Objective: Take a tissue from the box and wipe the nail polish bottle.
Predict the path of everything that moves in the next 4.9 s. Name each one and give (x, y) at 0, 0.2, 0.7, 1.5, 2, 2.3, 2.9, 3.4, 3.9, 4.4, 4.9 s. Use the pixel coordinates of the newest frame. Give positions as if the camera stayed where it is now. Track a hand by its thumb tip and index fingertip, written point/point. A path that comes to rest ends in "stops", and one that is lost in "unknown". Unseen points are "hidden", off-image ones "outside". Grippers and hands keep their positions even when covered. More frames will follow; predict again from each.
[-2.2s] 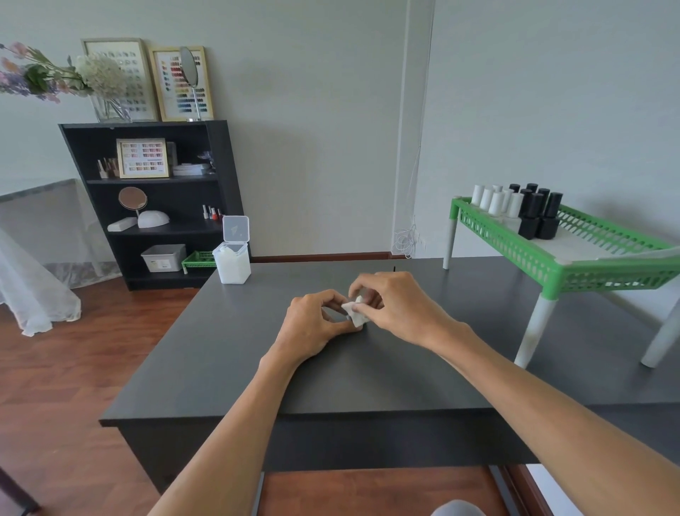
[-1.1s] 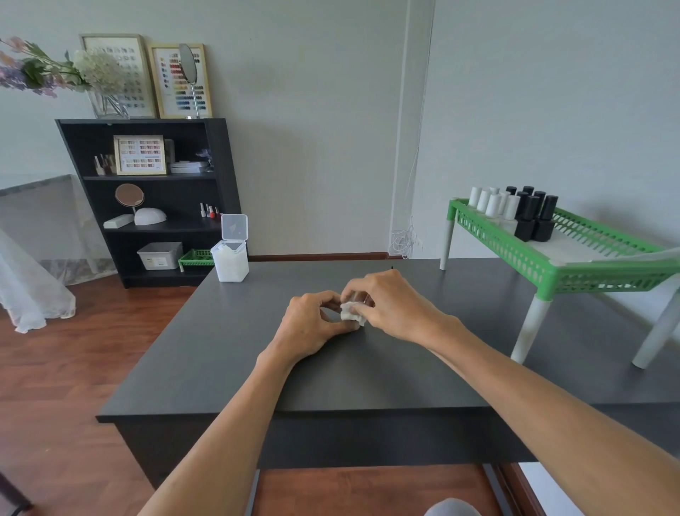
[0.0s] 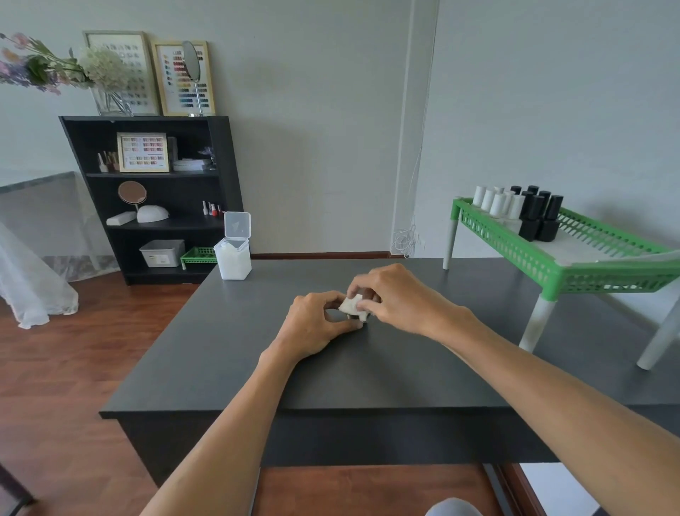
blue nail polish bottle: (356, 319) (357, 318) (355, 318) (355, 318) (355, 317) (357, 309) (349, 291) (348, 298) (350, 302) (355, 291) (360, 285)
crumpled white tissue: (354, 307) (359, 308) (355, 309) (355, 312) (357, 310) (360, 303) (364, 285) (365, 294) (368, 299) (374, 286) (380, 283)
left hand: (361, 324)/(354, 310) (360, 324)/(355, 310) (361, 323)/(353, 311) (360, 324)/(354, 309) (363, 324)/(359, 309) (367, 314)/(356, 298) (361, 300)/(352, 281) (358, 307)/(351, 283) (359, 311)/(354, 283) (368, 299)/(356, 277) (374, 296)/(364, 270)
right hand: (358, 301)/(351, 298) (363, 298)/(356, 298) (359, 310)/(352, 314) (355, 305)/(354, 304) (355, 304)/(358, 305) (366, 306)/(361, 302) (367, 288)/(362, 276) (370, 299)/(363, 284) (374, 304)/(365, 289) (375, 286)/(367, 273) (376, 277)/(377, 273)

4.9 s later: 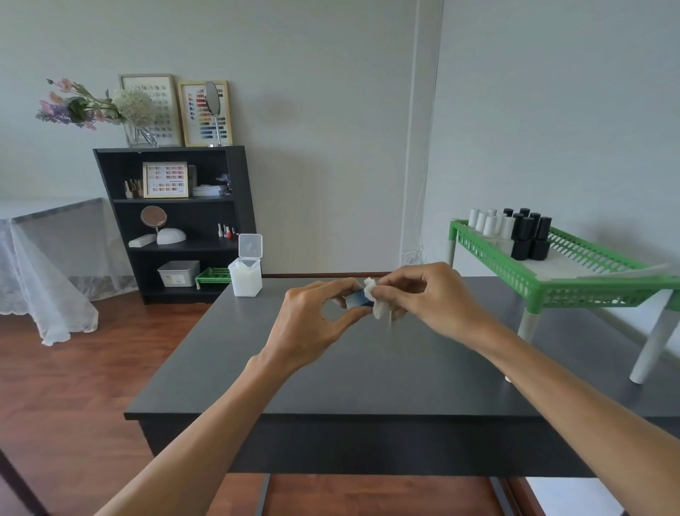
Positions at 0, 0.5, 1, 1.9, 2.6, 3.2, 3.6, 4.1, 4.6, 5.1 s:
crumpled white tissue: (375, 297) (370, 302) (375, 294) (376, 296) (369, 289) (366, 295) (365, 303) (361, 292) (362, 302) (359, 292)
right hand: (371, 291)/(372, 287) (373, 307)/(368, 292) (377, 294)/(373, 284) (379, 306)/(372, 287) (368, 289)/(369, 285) (365, 296)/(363, 287) (368, 306)/(362, 296) (362, 294)/(356, 287) (368, 307)/(358, 292) (357, 291)/(361, 291)

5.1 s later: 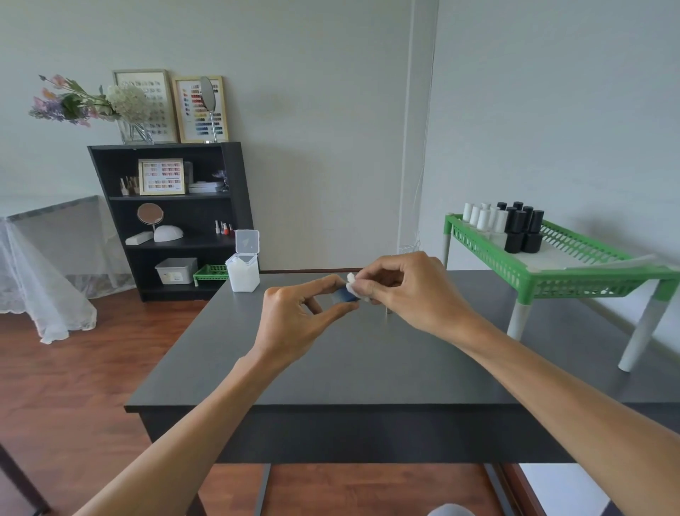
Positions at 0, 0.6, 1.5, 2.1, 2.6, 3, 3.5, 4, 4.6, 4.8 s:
blue nail polish bottle: (346, 294) (342, 296) (344, 304) (341, 311) (340, 297) (339, 289) stops
crumpled white tissue: (354, 285) (357, 300) (360, 303) (356, 302) (361, 278) (346, 283) (351, 279) (357, 282) (358, 260) (368, 235)
left hand: (353, 303)/(346, 285) (353, 305)/(346, 289) (353, 314)/(347, 299) (347, 323)/(339, 296) (342, 310)/(332, 287) (344, 301)/(332, 277) (344, 294)/(334, 276) (342, 298)/(330, 285) stops
right hand: (352, 284)/(356, 284) (357, 298)/(355, 295) (360, 302)/(356, 290) (357, 305)/(353, 295) (366, 271)/(362, 271) (351, 281)/(349, 272) (358, 274)/(347, 271) (365, 281)/(361, 277) (366, 262)/(367, 257) (376, 236)/(377, 234)

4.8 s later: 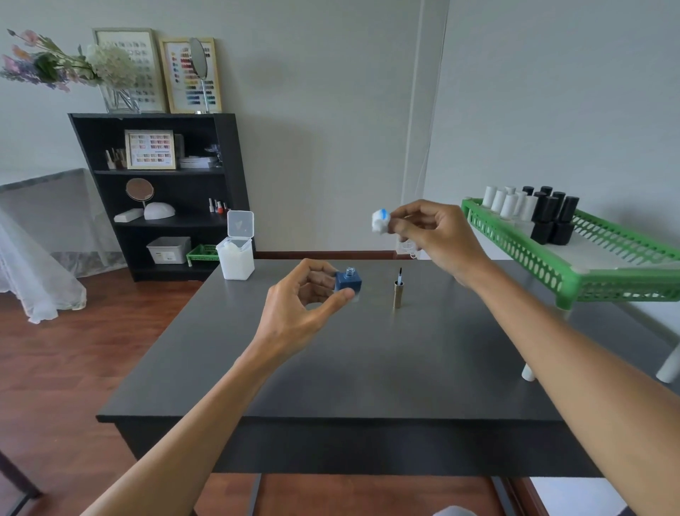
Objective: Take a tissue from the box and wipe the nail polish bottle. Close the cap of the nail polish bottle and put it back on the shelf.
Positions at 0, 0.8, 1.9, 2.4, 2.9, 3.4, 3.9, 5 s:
blue nail polish bottle: (347, 281) (354, 287) (354, 300) stops
crumpled white tissue: (380, 221) (375, 282) stops
gold nail polish cap with brush: (397, 294) (397, 294) (396, 291) (390, 265) (380, 259) (380, 262) (377, 263) (373, 265)
left hand: (352, 291)/(335, 275) (356, 293)/(342, 278) (353, 304)/(342, 292) stops
right hand: (389, 223)/(390, 220) (383, 285)/(379, 280) (387, 305)/(393, 290) (388, 274)/(386, 262) (388, 260)/(399, 258) (387, 260)/(393, 256) (382, 262)/(389, 257) (377, 262)/(386, 257)

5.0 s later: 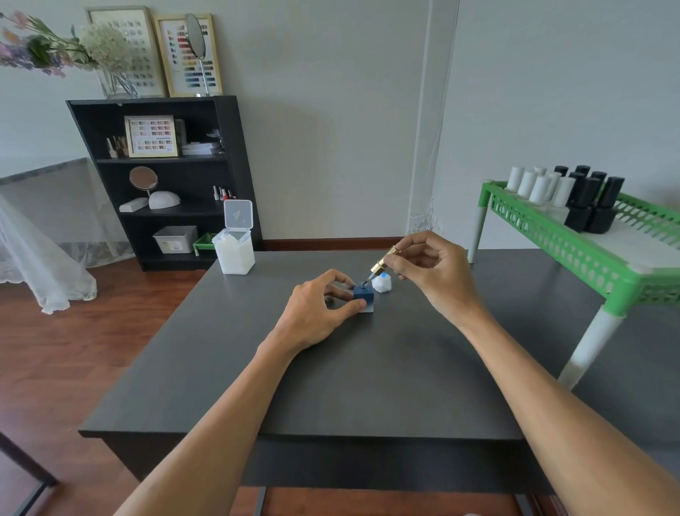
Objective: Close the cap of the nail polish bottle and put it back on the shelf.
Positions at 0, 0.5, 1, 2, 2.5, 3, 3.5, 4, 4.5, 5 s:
gold nail polish cap with brush: (382, 261) (363, 273) stops
right hand: (387, 257)/(396, 251) (366, 271)/(366, 259) (362, 275)/(360, 256) (362, 280)/(367, 262) (361, 283)/(365, 262) (361, 282)/(367, 263) (365, 283)/(366, 264) (358, 284)/(364, 266) (362, 283)/(357, 265) (358, 283)/(358, 269)

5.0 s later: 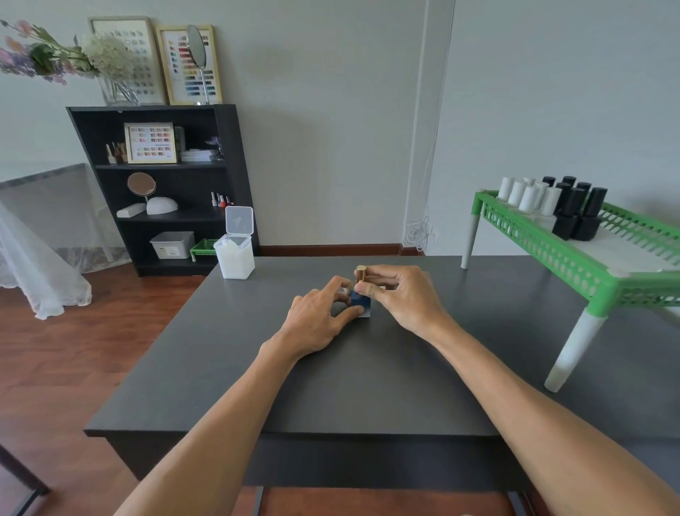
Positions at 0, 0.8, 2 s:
blue nail polish bottle: (361, 304) (363, 306) (544, 224)
gold nail polish cap with brush: (360, 278) (363, 279) (554, 199)
left hand: (362, 306)/(352, 289) (368, 328)/(342, 297) (507, 364)/(492, 317)
right hand: (356, 287)/(356, 273) (363, 306)/(361, 292) (550, 236)/(550, 223)

